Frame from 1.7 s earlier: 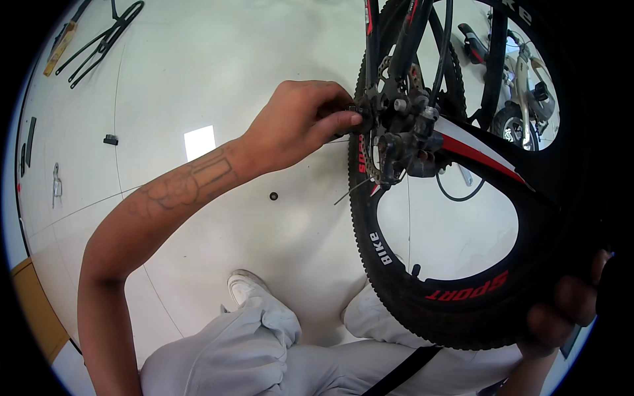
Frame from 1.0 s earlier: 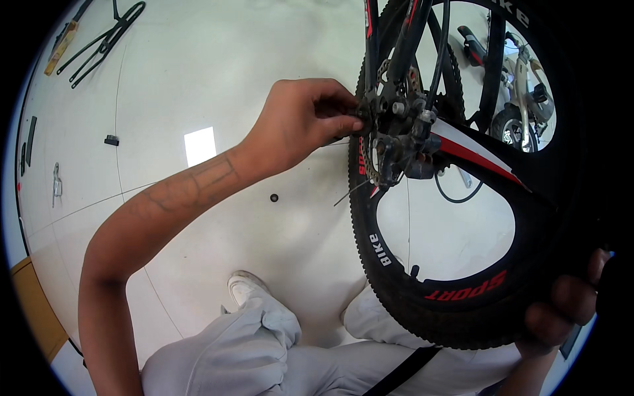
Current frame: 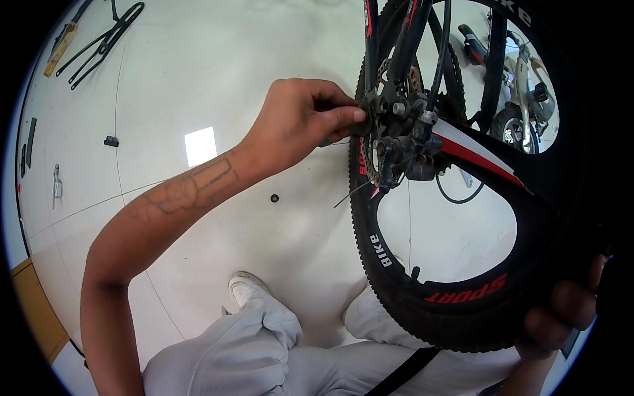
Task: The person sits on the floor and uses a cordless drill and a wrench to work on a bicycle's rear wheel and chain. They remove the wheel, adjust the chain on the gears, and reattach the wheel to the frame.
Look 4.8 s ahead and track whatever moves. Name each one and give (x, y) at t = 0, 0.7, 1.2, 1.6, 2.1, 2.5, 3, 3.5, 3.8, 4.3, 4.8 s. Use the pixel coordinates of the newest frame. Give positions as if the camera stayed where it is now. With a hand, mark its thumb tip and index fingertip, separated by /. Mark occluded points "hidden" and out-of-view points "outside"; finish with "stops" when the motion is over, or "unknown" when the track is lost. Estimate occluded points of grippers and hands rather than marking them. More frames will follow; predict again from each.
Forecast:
left hand: (357, 117)/(352, 116) (362, 93)/(343, 125) (349, 124)/(349, 110) (359, 110)/(350, 120) (355, 109)/(355, 113) (350, 121)/(354, 112) (351, 121)/(352, 111) (358, 99)/(345, 124) (361, 97)/(344, 126) (355, 105)/(351, 115) (346, 124)/(345, 107)
right hand: (527, 307)/(546, 301) (522, 289)/(551, 292) (506, 279)/(533, 303) (509, 282)/(532, 316) unknown

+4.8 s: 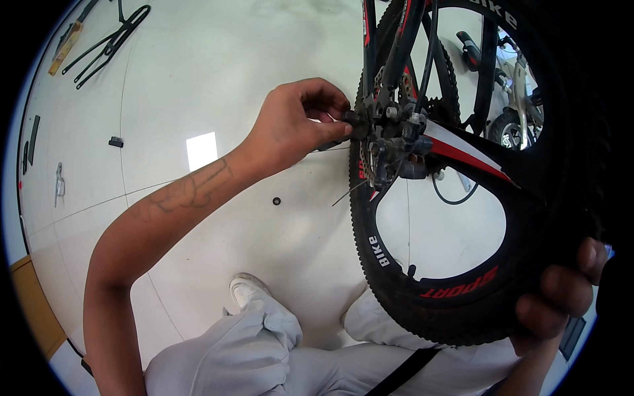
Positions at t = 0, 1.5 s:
right hand: (500, 290)/(529, 303) (498, 343)/(545, 322)

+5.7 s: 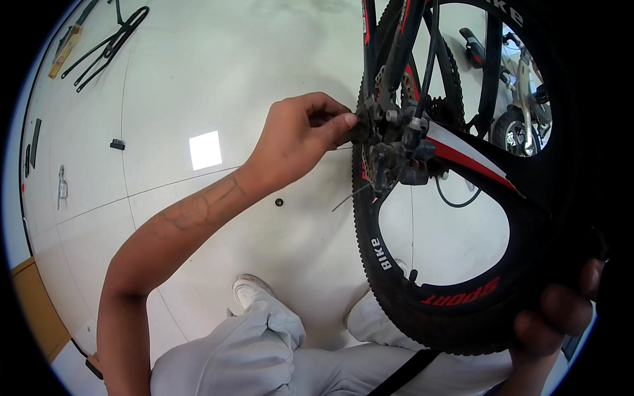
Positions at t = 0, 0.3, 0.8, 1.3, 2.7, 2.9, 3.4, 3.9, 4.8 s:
black and red bicycle: hidden (424, 141) (429, 142) (429, 143) (428, 141) (429, 141) (427, 141) (427, 139) (428, 127)
small dark axle nut: (355, 121) (347, 120) (349, 119) (352, 122) (352, 118) (354, 116) (355, 116) (342, 107) (250, 151)
left hand: (350, 120)/(347, 121) (353, 104)/(344, 135) (345, 127)/(346, 115) (342, 130)/(348, 114) (352, 106)/(346, 129) (353, 107)/(350, 117) (351, 123)/(348, 119) (338, 101)/(347, 117) (260, 160)/(252, 147)

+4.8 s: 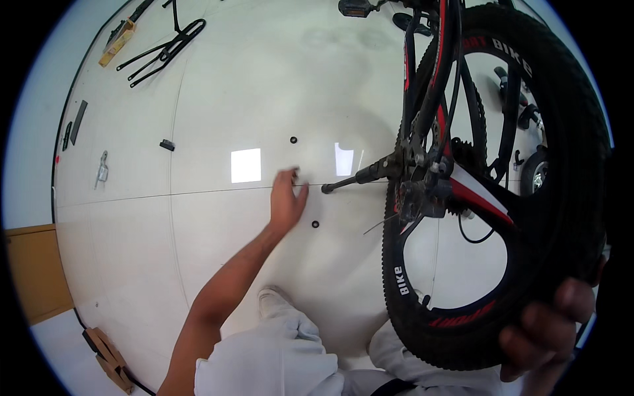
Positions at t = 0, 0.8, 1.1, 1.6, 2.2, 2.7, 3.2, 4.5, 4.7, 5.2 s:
black and red bicycle: (451, 168) (459, 165) (458, 166) (462, 171) (462, 177) (462, 177) (464, 171) (474, 174) stops
small dark axle nut: (293, 140) (369, 161) (384, 161) (387, 159) (387, 158) (378, 160) (387, 160) stops
left hand: (304, 183)/(298, 170) (368, 168)/(368, 151) (380, 172)/(381, 153) (385, 171)/(384, 150) (385, 166)/(383, 159) (380, 161)/(383, 155) (388, 167)/(382, 164) (389, 175)/(395, 152) (387, 165)/(387, 161) (389, 166)/(388, 163)
right hand: (508, 357)/(526, 332) (505, 360)/(519, 330) (511, 369)/(530, 344) (516, 369)/(534, 344) (522, 362)/(536, 338) (521, 367)/(532, 349) (515, 371)/(524, 355) (535, 365)/(526, 369) (562, 326)/(550, 340) (567, 324)/(558, 333)

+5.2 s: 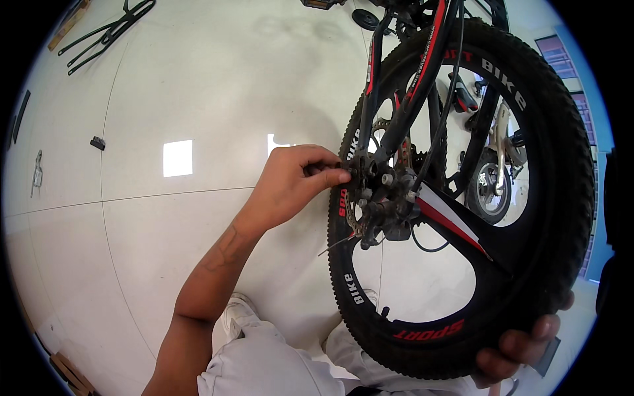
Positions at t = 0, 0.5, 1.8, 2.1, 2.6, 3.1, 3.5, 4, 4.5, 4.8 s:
small dark axle nut: (345, 168) (347, 172) (338, 165) (344, 166) (343, 163) (339, 171) (329, 155) (340, 167) stops
left hand: (341, 175)/(338, 170) (343, 188)/(344, 142) (335, 171)/(335, 162) (342, 174)/(344, 162) (340, 174)/(343, 159) (339, 166)/(345, 161) (329, 153)/(328, 154) (337, 177)/(338, 156) (336, 178)/(344, 163) (335, 181)/(345, 155)
right hand: (528, 320)/(519, 328) (523, 323)/(515, 329) (507, 355)/(497, 361) (507, 357)/(497, 361) (499, 368)/(489, 372) (490, 378)/(481, 379) (488, 382)/(479, 383) (471, 392)/(461, 393) outside outside

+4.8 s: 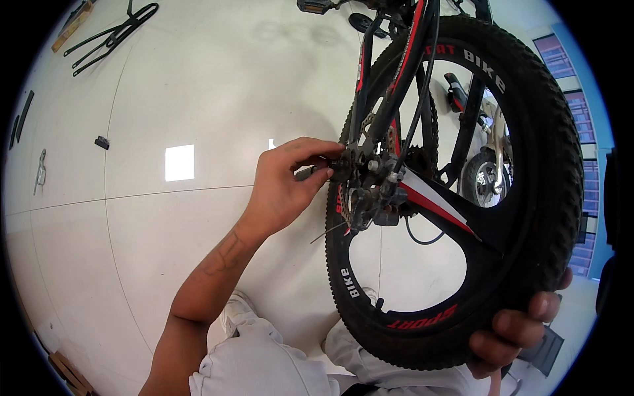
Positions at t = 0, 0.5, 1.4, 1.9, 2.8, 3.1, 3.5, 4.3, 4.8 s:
black and red bicycle: (411, 168) (411, 168) (410, 168) (411, 169) (411, 169) (411, 168) (411, 169) (593, 178) (589, 163)
small dark axle nut: (333, 163) (335, 163) (332, 159) (337, 159) (312, 145) (309, 145) (276, 138) (520, 323) (570, 215)
left hand: (329, 174)/(338, 149) (334, 176)/(330, 125) (324, 155)/(335, 144) (332, 163)/(334, 152) (311, 142)/(329, 126) (312, 144)/(330, 134) (278, 144)/(275, 126) unknown
right hand: outside/(444, 395) outside/(453, 393) outside/(440, 394) outside/(438, 391) (455, 386)/(456, 372) (464, 381)/(467, 366) (460, 375)/(466, 355) (469, 336)/(472, 325) (524, 273)/(545, 247)

